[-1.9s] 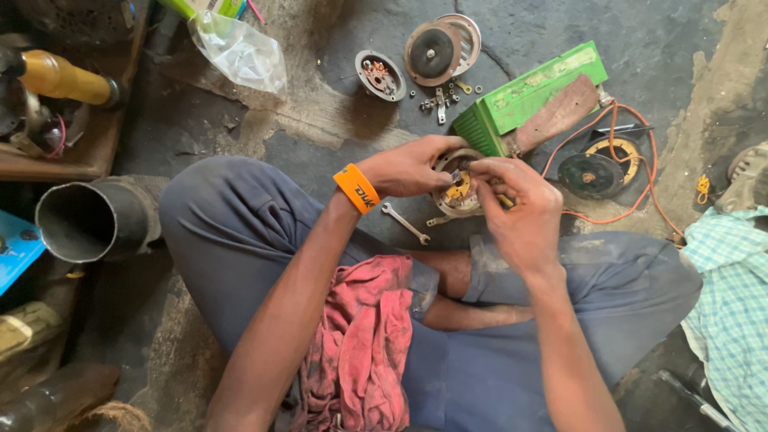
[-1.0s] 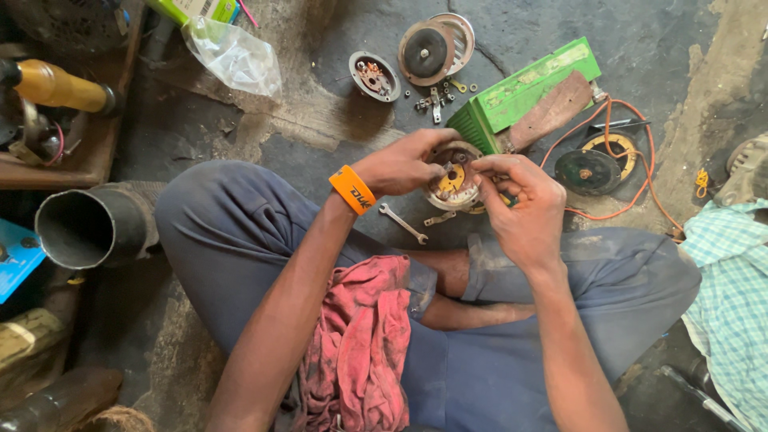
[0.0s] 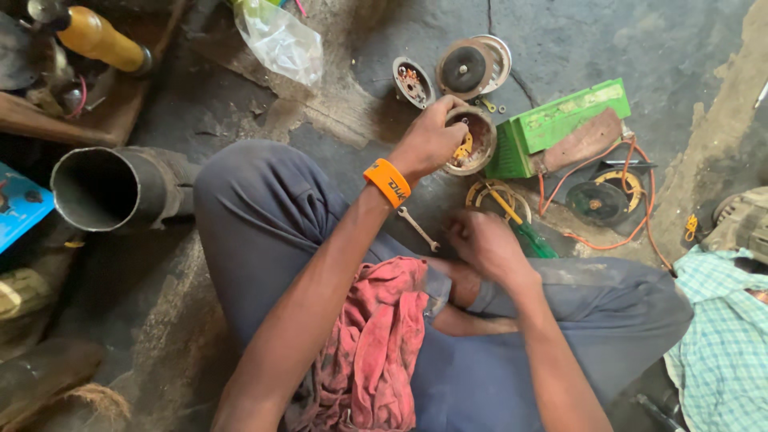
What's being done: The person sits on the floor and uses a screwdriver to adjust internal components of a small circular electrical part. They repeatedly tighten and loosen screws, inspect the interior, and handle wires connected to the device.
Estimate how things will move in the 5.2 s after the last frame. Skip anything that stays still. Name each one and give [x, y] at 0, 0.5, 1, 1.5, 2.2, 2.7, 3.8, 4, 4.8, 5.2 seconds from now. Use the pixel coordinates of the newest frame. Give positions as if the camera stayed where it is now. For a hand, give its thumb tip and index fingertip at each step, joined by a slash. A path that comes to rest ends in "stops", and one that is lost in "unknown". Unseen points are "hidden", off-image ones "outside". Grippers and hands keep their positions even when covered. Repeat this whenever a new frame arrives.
round metal horn housing: [468, 140] [460, 134] [464, 126] [477, 133] [490, 145] [490, 149] [488, 148] [489, 148] [504, 148] [519, 149]
small metal contact strip: [475, 219] [487, 206] [497, 191] [500, 140] [493, 134] [494, 135] [489, 136] [489, 136] hidden hidden
left hand: [462, 125]/[470, 115] [455, 115]/[463, 110] [451, 106]/[465, 101] [469, 111]/[493, 104] [486, 141]/[509, 119] [492, 145]/[510, 123] [480, 158]/[510, 123] [478, 158]/[503, 119] [481, 156]/[519, 95] [486, 160]/[538, 98]
right hand: [453, 234]/[454, 229] [501, 205]/[493, 200] [500, 210]/[512, 174] [504, 146]/[509, 123] [498, 138]/[504, 121] [498, 140]/[503, 122] [504, 142]/[510, 127] [519, 135]/[538, 115] [503, 160]/[523, 128] [512, 164]/[534, 130]

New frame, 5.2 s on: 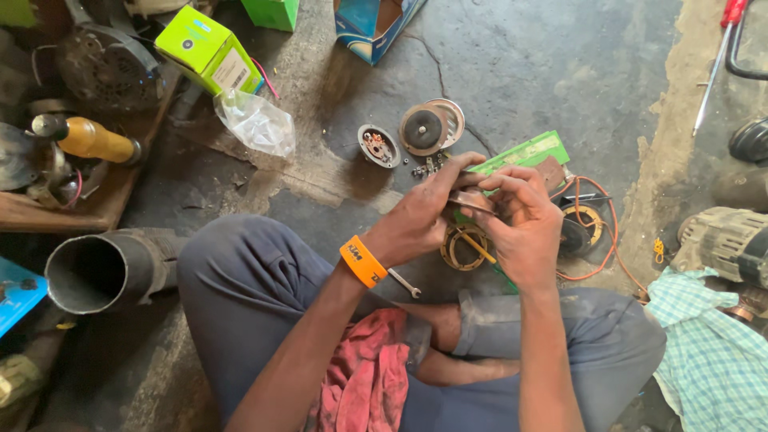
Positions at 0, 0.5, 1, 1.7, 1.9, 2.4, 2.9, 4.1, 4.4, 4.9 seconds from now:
round metal horn housing: [472, 202] [477, 208] [476, 215] [469, 217] [473, 221] [480, 210] [522, 201] [475, 192] [464, 186] [446, 188]
left hand: [443, 213]/[479, 157] [469, 215]/[488, 174] [466, 216]/[486, 177] [465, 212]/[478, 176] [470, 220]/[472, 186] [474, 201]/[467, 164] [504, 219]/[521, 181] [491, 212]/[492, 174] [478, 198]/[482, 184] [461, 184]/[467, 180]
right hand: [468, 214]/[483, 183] [475, 211]/[481, 186] [478, 211]/[481, 185] [478, 206]/[481, 186] [475, 209]/[481, 190] [488, 199]/[492, 189] [529, 192]/[530, 182] [515, 220]/[510, 203] [512, 220]/[497, 189] [498, 224]/[484, 200]

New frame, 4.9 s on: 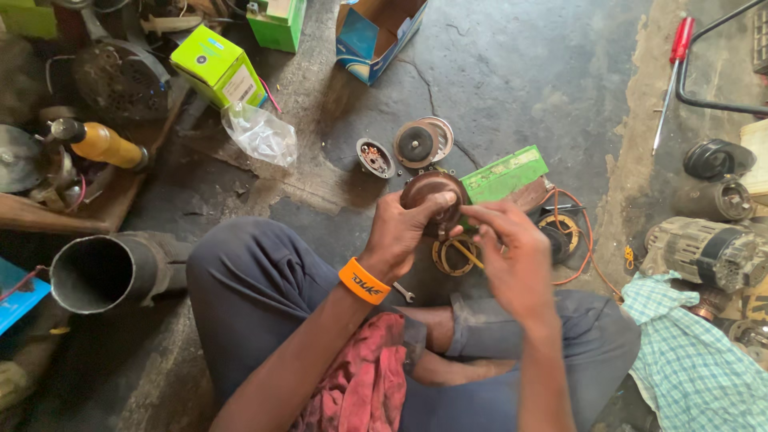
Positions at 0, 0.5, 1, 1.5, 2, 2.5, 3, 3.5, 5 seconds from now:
round metal horn housing: [434, 202] [434, 196] [465, 211] [562, 335] [584, 379] [593, 402] outside outside [517, 333]
green and yellow screwdriver: [473, 258] [477, 261] [561, 292] [663, 422] [651, 428] outside outside outside outside
small metal contact strip: hidden hidden hidden [571, 332] [598, 378] [610, 411] [558, 429] outside hidden
left hand: [449, 197]/[453, 194] [432, 183]/[445, 183] [482, 219]/[484, 209] [541, 355]/[561, 325] [566, 396]/[593, 368] [577, 419]/[603, 406] [554, 431]/outside [551, 430]/outside [533, 339]/[532, 331]
right hand: [483, 234]/[470, 211] [487, 283]/[491, 255] [580, 327]/[583, 303] outside outside outside outside outside outside

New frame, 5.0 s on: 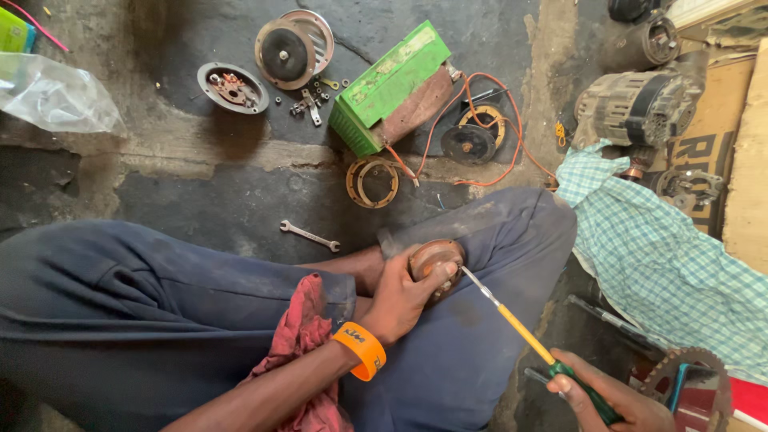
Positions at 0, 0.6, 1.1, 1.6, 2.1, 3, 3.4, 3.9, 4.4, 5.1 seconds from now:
round metal horn housing: [437, 264] [437, 265] [426, 216] [354, 153] [363, 173] [363, 157] [361, 165] [367, 170] [372, 178] [432, 265]
green and yellow screwdriver: [526, 335] [522, 338] [501, 292] [463, 232] [476, 232] [484, 234] [478, 237] [480, 237] [484, 242] [504, 270]
left hand: [452, 267]/[452, 257] [455, 270]/[452, 260] [445, 232]/[430, 206] [380, 168]/[358, 134] [390, 196]/[365, 149] [386, 168]/[377, 145] [388, 178]/[379, 153] [400, 182]/[372, 166] [404, 196]/[384, 164] [425, 290]/[433, 256]
right hand: [563, 374]/[565, 357] [562, 377]/[563, 361] [521, 345]/[536, 322] [482, 281]/[497, 253] [501, 284]/[508, 267] [509, 282]/[522, 256] [498, 290]/[511, 261] [514, 276]/[496, 272] [512, 282]/[499, 280] [497, 307]/[501, 290]

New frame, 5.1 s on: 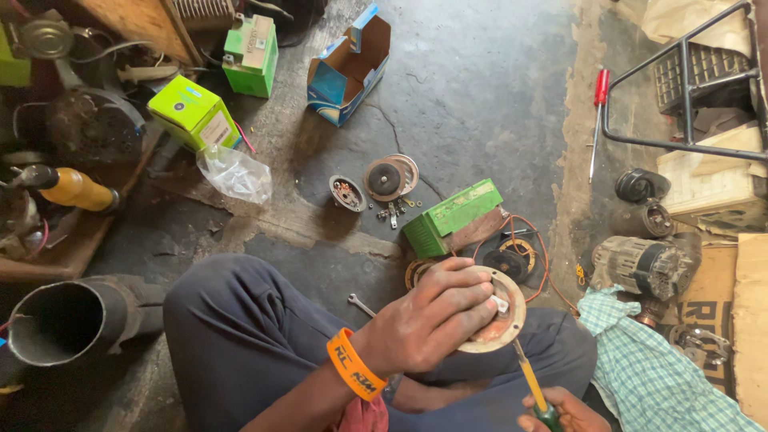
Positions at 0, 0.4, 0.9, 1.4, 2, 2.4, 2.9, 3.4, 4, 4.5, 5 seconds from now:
round metal horn housing: [488, 310] [482, 301] [436, 246] [430, 241] [423, 234] stops
green and yellow screwdriver: [532, 382] [528, 376] [492, 311] [481, 307] [466, 297] [468, 303] [467, 296] [500, 296] [499, 292] stops
left hand: [481, 329]/[491, 301] [474, 327]/[485, 292] [452, 256]/[436, 250] [446, 249]/[431, 239] [437, 243]/[418, 235] [438, 246]/[418, 237] [439, 244]/[423, 236] [429, 235]/[433, 229] [435, 236]/[437, 230] stops
right hand: [524, 420]/[528, 402] [528, 418]/[541, 388] [508, 347]/[526, 336] [508, 334]/[492, 336] [481, 329]/[478, 337] [498, 331]/[473, 342] [485, 332]/[485, 325] [527, 344]/[536, 317] [530, 334]/[540, 310] stops

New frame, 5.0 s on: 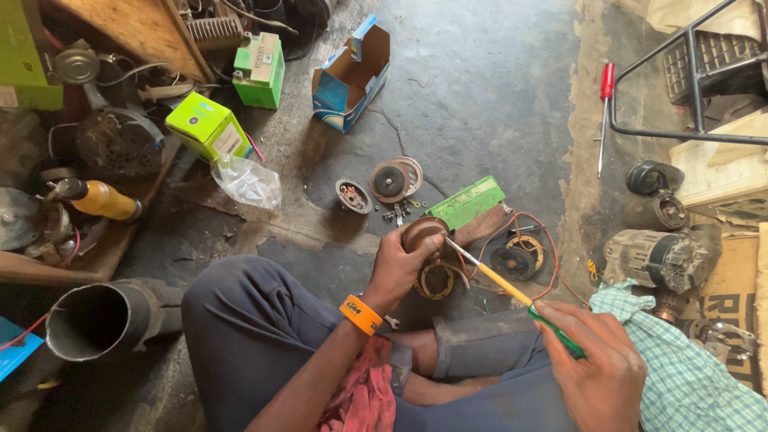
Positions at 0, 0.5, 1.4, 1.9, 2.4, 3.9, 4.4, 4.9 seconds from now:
green and yellow screwdriver: [504, 284] [499, 290] [515, 297] [514, 291] [511, 292] [505, 312] [510, 302] [509, 302]
right hand: [540, 327]/[542, 303] [534, 330]/[530, 310] [547, 339]/[560, 309] [552, 331]/[551, 311] [549, 333]/[549, 311] [532, 356]/[530, 329] [539, 345]/[549, 317] [539, 344]/[550, 317]

